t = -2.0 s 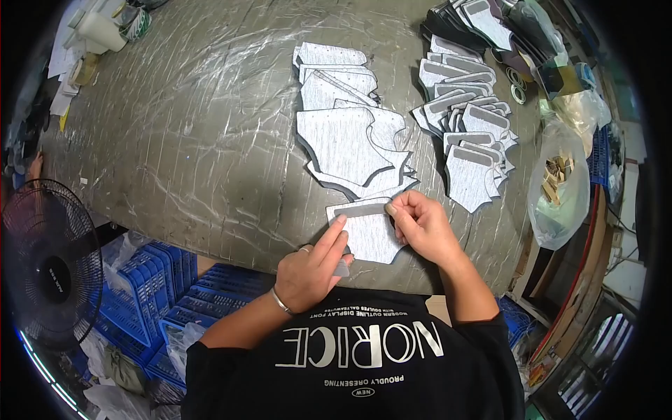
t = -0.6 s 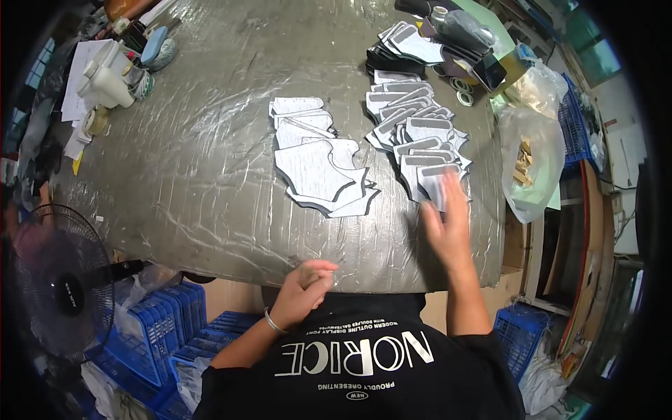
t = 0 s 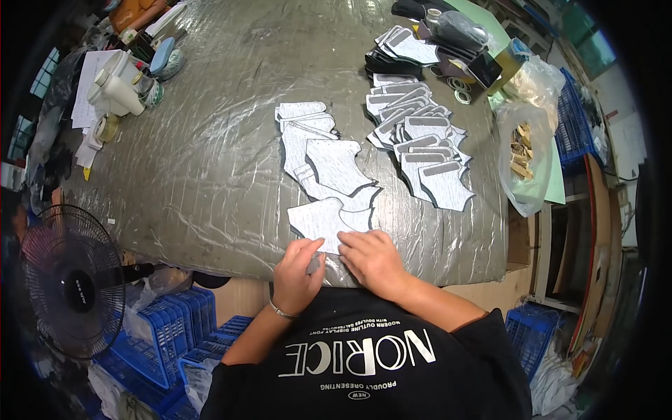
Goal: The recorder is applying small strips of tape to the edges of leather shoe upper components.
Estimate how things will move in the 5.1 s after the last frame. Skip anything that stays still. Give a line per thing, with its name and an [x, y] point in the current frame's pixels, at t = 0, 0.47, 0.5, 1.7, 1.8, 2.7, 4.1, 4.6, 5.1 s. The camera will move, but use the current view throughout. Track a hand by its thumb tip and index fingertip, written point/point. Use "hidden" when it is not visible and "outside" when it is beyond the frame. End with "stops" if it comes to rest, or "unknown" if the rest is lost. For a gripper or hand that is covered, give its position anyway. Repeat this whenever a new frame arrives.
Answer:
light grey shoe upper piece: hidden [312, 236] [312, 236] [350, 232] [350, 232] [350, 232] [355, 247] stops
light grey shoe upper piece: [320, 222] [332, 228] [343, 227] [331, 212] stops
bundle of tape strips: [314, 264] [326, 275] [327, 276] [339, 275] [339, 273] [346, 275] [340, 283] stops
grey tape strip: hidden hidden hidden [354, 257] [354, 255] [363, 261] [342, 236] stops
left hand: [322, 259]/[323, 243] [327, 270]/[325, 255] [328, 270]/[326, 255] [348, 262]/[356, 245] [351, 261]/[357, 244] [359, 271]/[368, 261] [335, 286]/[338, 256] [343, 276]/[339, 257] [341, 277]/[338, 259]
right hand: [346, 262]/[342, 240] [367, 237]/[370, 248] [373, 236]/[376, 249] [364, 253]/[358, 256] [364, 252]/[359, 254] [382, 260]/[377, 261] [368, 229]/[375, 234] [366, 223]/[372, 228] [365, 224]/[372, 229]

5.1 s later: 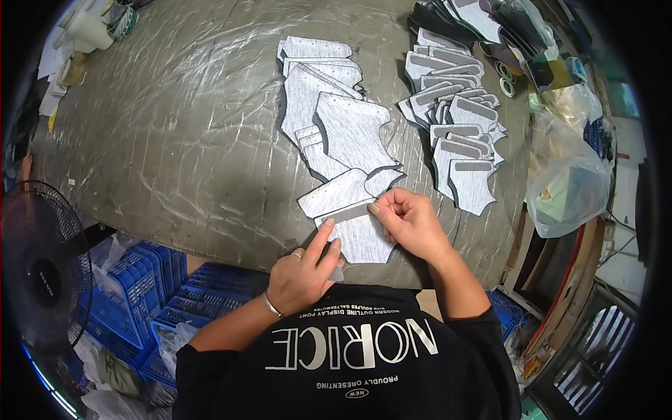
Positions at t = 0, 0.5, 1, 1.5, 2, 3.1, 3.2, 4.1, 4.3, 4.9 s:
light grey shoe upper piece: [358, 234] [360, 233] [464, 189] stops
light grey shoe upper piece: [335, 192] [335, 192] [335, 192] [354, 219] [354, 216] [354, 216] [354, 216] [355, 224] stops
bundle of tape strips: [336, 273] [336, 270] [300, 251] [303, 251] [335, 269] [313, 240] [312, 232] [336, 264] stops
grey tape strip: [345, 214] [350, 211] [461, 171] stops
grey tape strip: hidden hidden hidden hidden [358, 256] [373, 239] [374, 233] [345, 207] [345, 204] [344, 201]
left hand: [335, 267]/[335, 246] [335, 268]/[335, 246] [320, 251]/[321, 236] [329, 243]/[339, 231] [354, 263]/[362, 245] [346, 245]/[350, 238] [345, 235]/[348, 228] [326, 266]/[339, 233] [325, 267]/[339, 234] [331, 266]/[339, 235]
right hand: [374, 209]/[380, 215] [379, 225]/[401, 221] [463, 208]/[481, 186] [373, 267]/[377, 246] [372, 254]/[363, 252] [514, 249]/[515, 245] [515, 248]/[519, 243] [376, 206]/[378, 213] [375, 202]/[378, 210] [372, 199]/[379, 208]

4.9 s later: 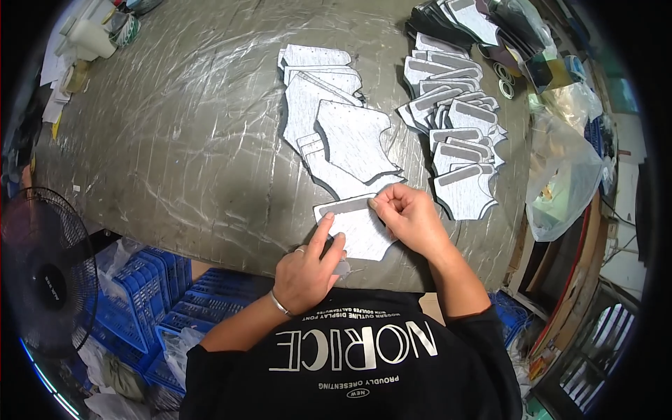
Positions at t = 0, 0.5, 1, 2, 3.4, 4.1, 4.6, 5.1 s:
light grey shoe upper piece: [356, 228] [357, 226] [458, 189] stops
light grey shoe upper piece: [354, 139] [354, 139] [354, 139] [362, 204] [364, 199] [364, 199] [364, 199] [367, 211]
bundle of tape strips: [341, 268] [339, 265] [331, 262] [273, 229] [352, 267] [314, 218] [312, 224] [340, 242]
grey tape strip: [346, 207] [348, 206] [459, 164] stops
grey tape strip: hidden hidden hidden hidden [376, 260] [394, 231] [382, 233] [360, 190]
left hand: [335, 270]/[341, 240] [333, 266]/[339, 240] [337, 254]/[343, 232] [298, 225]/[294, 204] [362, 257]/[378, 231] [351, 225]/[350, 220] [345, 230]/[344, 220] [341, 239]/[343, 212]
right hand: [374, 204]/[381, 213] [381, 222]/[399, 214] [468, 211]/[480, 201] [391, 210]/[393, 207] [379, 248]/[369, 247] [521, 248]/[522, 246] [407, 233]/[407, 231] [393, 195]/[392, 202]

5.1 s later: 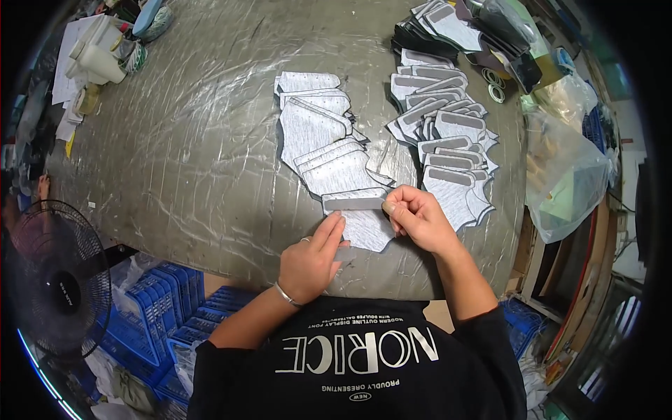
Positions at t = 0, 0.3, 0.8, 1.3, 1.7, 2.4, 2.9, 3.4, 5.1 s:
light grey shoe upper piece: [362, 223] [362, 222] [362, 222] [362, 222] [359, 217] [458, 199] stops
light grey shoe upper piece: [339, 176] [339, 176] [339, 176] [339, 176] [339, 176] [338, 192] [342, 220] stops
bundle of tape strips: [339, 253] [344, 255] [345, 255] [346, 254] [344, 250] [304, 235] [304, 253] [323, 264] [306, 251]
grey tape strip: [354, 204] [357, 201] [355, 199] [353, 198] [354, 197] [460, 176] stops
grey tape strip: hidden hidden hidden hidden hidden hidden [338, 248] [347, 255] [353, 233]
left hand: [340, 251]/[340, 225] [340, 259]/[342, 223] [336, 263]/[343, 225] [337, 261]/[341, 222] [338, 251]/[339, 223] [311, 233]/[325, 218] [326, 248]/[332, 238] [344, 262]/[346, 243] [321, 244]/[319, 231]
right hand: [387, 207]/[387, 213] [386, 203]/[388, 208] [384, 201]/[387, 209] [382, 201]/[389, 209] [383, 226]/[392, 220] [349, 239]/[353, 201] [353, 264]/[353, 251] [358, 252]/[352, 250] [382, 238]/[384, 236]

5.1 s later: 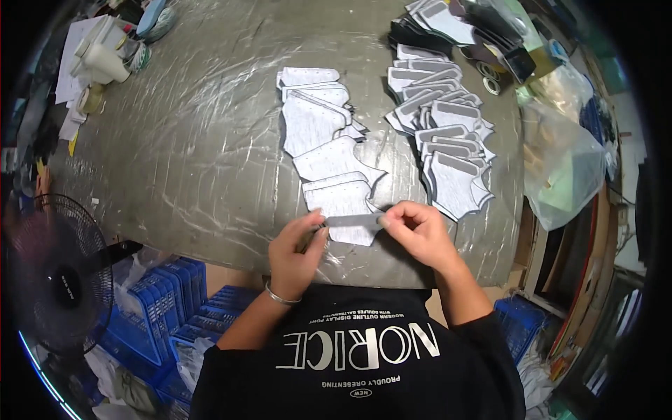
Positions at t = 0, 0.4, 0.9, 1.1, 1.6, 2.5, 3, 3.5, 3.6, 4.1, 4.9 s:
light grey shoe upper piece: [342, 206] [346, 218] [346, 218] [347, 218] [345, 216] [447, 195] stops
bundle of tape strips: [307, 240] [329, 250] [333, 247] [333, 246] [331, 241] [298, 224] [310, 252] [322, 252] [327, 252] [333, 252] [367, 261]
grey tape strip: [352, 220] [337, 201] [337, 199] [337, 197] [338, 194] [444, 173] stops
grey tape strip: hidden hidden hidden hidden hidden hidden [328, 239] [338, 236] [340, 237] [392, 246] [377, 269]
left hand: [321, 233]/[319, 220] [324, 261]/[329, 221] [327, 263]/[330, 221] [326, 263]/[328, 222] [323, 256]/[325, 218] [308, 228]/[312, 210] [324, 238]/[330, 222] [336, 241]/[341, 222] [338, 240]/[344, 222] [355, 253]/[366, 237] [377, 265]/[390, 253]
right hand: [380, 224]/[382, 223] [362, 198]/[363, 205] [360, 194]/[364, 201] [358, 195]/[363, 202] [361, 221]/[380, 214] [457, 209]/[470, 193] [341, 239]/[335, 238] [348, 232]/[342, 233] [351, 232]/[345, 234] [417, 238]/[415, 239] [390, 257]/[386, 258]

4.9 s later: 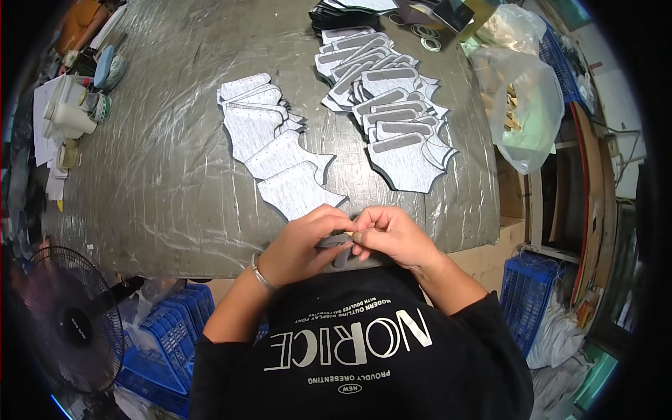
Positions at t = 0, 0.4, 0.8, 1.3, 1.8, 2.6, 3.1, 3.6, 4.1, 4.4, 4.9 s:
light grey shoe upper piece: [297, 191] [297, 191] [297, 191] [297, 191] [312, 203] [306, 199] [303, 198] [332, 181] [387, 161] stops
light grey shoe upper piece: [281, 156] [281, 156] [281, 156] [281, 156] [281, 156] [281, 156] [281, 156] [281, 156] [299, 177] [301, 190] [301, 190]
bundle of tape strips: [332, 244] [330, 245] [274, 217] [267, 230] [294, 232] [293, 230] [293, 228] [265, 228] [262, 225] [283, 240] [299, 243]
grey tape strip: [345, 250] [363, 227] [334, 211] [301, 195] [279, 179] [281, 174] [283, 173] [322, 160] [382, 137] stops
tan backing paper: hidden [373, 218] [509, 185] hidden hidden hidden hidden hidden hidden hidden hidden
left hand: [345, 246]/[353, 231] [342, 246]/[348, 238] [304, 218]/[302, 217] [284, 220]/[280, 211] [295, 235]/[283, 208] [294, 231]/[283, 207] [293, 230]/[282, 205] [276, 221]/[268, 205] [264, 213]/[278, 200] [300, 228]/[301, 215] [314, 231]/[312, 212]
right hand: [357, 236]/[355, 238] [385, 213]/[384, 214] [517, 192]/[527, 182] [345, 199]/[348, 202] [320, 180]/[326, 185] [319, 175]/[327, 182] [318, 171]/[336, 176] [369, 188]/[371, 182] [323, 233]/[318, 199] [321, 232]/[319, 219] [323, 220]/[317, 224]

